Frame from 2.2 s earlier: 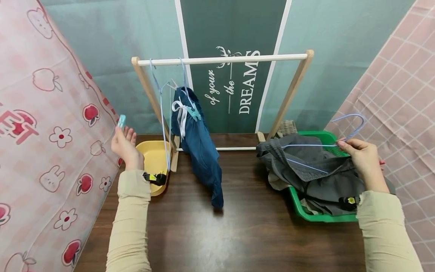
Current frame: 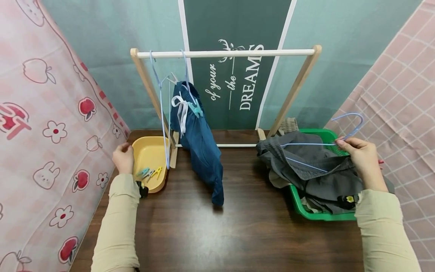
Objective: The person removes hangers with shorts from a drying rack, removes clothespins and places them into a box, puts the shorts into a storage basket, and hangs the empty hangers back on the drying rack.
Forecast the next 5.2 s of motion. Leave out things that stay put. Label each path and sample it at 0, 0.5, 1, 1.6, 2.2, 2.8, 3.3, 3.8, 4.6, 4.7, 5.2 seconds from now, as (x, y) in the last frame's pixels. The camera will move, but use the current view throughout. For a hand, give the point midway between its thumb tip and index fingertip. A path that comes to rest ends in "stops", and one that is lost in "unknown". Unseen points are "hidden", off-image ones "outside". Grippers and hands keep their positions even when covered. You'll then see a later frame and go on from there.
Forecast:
red clothespin: hidden (397, 164) (408, 167) (412, 167) (399, 162) (396, 157) (396, 162) (373, 150) stops
light blue wire hanger: hidden (336, 149) (336, 148) (333, 150) (322, 149) (322, 150) (321, 153) (315, 150) (309, 139) (308, 137) (297, 139)
left hand: (130, 145) (138, 107) (201, 111) (268, 150) (270, 154) (269, 160) (270, 164) (268, 163) (262, 154) (264, 149) (293, 143)

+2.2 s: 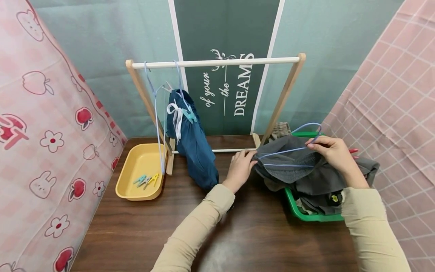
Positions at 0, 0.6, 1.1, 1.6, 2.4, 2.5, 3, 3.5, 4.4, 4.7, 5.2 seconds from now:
red clothespin: (353, 153) (355, 149) (356, 154) (335, 144) (335, 144) (335, 144) (335, 144) (310, 147) (301, 151) (293, 141) (276, 116)
light blue wire hanger: (306, 149) (307, 149) (306, 153) (302, 150) (295, 140) (294, 137) (283, 139) (269, 143) (290, 136) stops
left hand: (262, 157) (262, 162) (264, 166) (261, 166) (256, 156) (257, 152) (284, 145) (317, 146) (302, 148) (292, 138) (277, 115)
right hand: (313, 146) (315, 144) (315, 146) (365, 150) (350, 151) (348, 149) (332, 152) (323, 154) (320, 157) (325, 156) (333, 152)

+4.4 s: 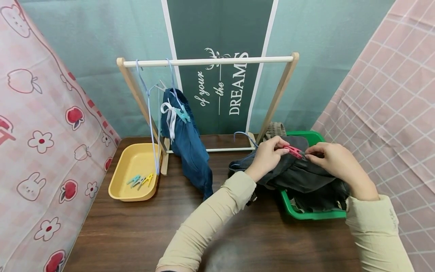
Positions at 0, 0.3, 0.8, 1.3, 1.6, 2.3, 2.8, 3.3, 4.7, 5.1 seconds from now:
red clothespin: (293, 151) (285, 141) (268, 116) (238, 92) (202, 79) (104, 86) (128, 142) (140, 171) (146, 175) (146, 175)
left hand: (296, 147) (286, 138) (270, 115) (238, 97) (202, 88) (109, 95) (128, 144) (139, 175) (112, 153) (107, 125)
right hand: (314, 156) (318, 156) (326, 151) (330, 150) (333, 150) (337, 151) (337, 150) (337, 150) (340, 148) (340, 145)

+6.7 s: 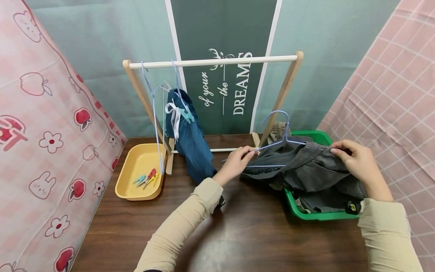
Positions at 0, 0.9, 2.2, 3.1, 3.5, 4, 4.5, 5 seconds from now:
dark gray shorts: (309, 169) (312, 168) (331, 168) (314, 174) stops
light blue wire hanger: (285, 143) (285, 141) (265, 134) (264, 127) (265, 130) (268, 131) (269, 119) (295, 89)
left hand: (261, 153) (264, 152) (243, 146) (241, 139) (241, 139) (244, 138) (242, 131) (231, 113)
right hand: (338, 148) (326, 137) (422, 143) (369, 139) (348, 129) (347, 139) (353, 132) (370, 122)

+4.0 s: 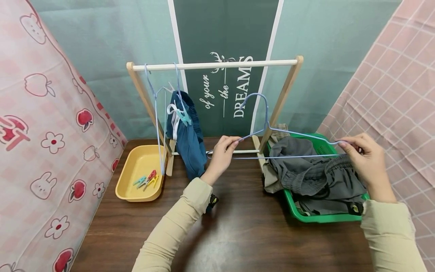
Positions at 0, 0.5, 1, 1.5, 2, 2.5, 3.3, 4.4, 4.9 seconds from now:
light blue wire hanger: (268, 133) (270, 122) (295, 92) (295, 94) (291, 98) (285, 100) (279, 99) stops
left hand: (245, 140) (243, 133) (233, 115) (170, 85) (121, 84) (143, 91) (148, 90) stops
right hand: (346, 142) (352, 135) (368, 125) (363, 126) (356, 130) (339, 138) (319, 142) (227, 114) (200, 108)

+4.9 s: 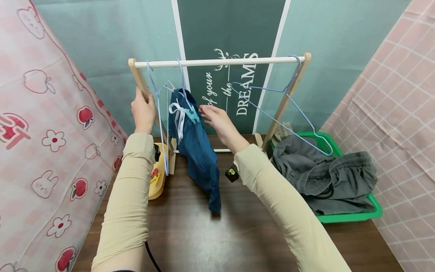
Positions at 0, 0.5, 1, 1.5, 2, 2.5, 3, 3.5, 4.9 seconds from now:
blue shorts with white drawstring: (194, 143) (194, 143) (188, 151) (195, 150) (198, 133) (203, 125) (210, 143) (229, 144) (298, 147)
light blue wire hanger: (184, 91) (183, 92) (183, 95) (189, 92) (195, 87) (208, 98) (224, 107) (251, 108) (355, 106)
right hand: (205, 106) (195, 104) (190, 106) (193, 105) (199, 103) (216, 106) (234, 111) (261, 110) (368, 109)

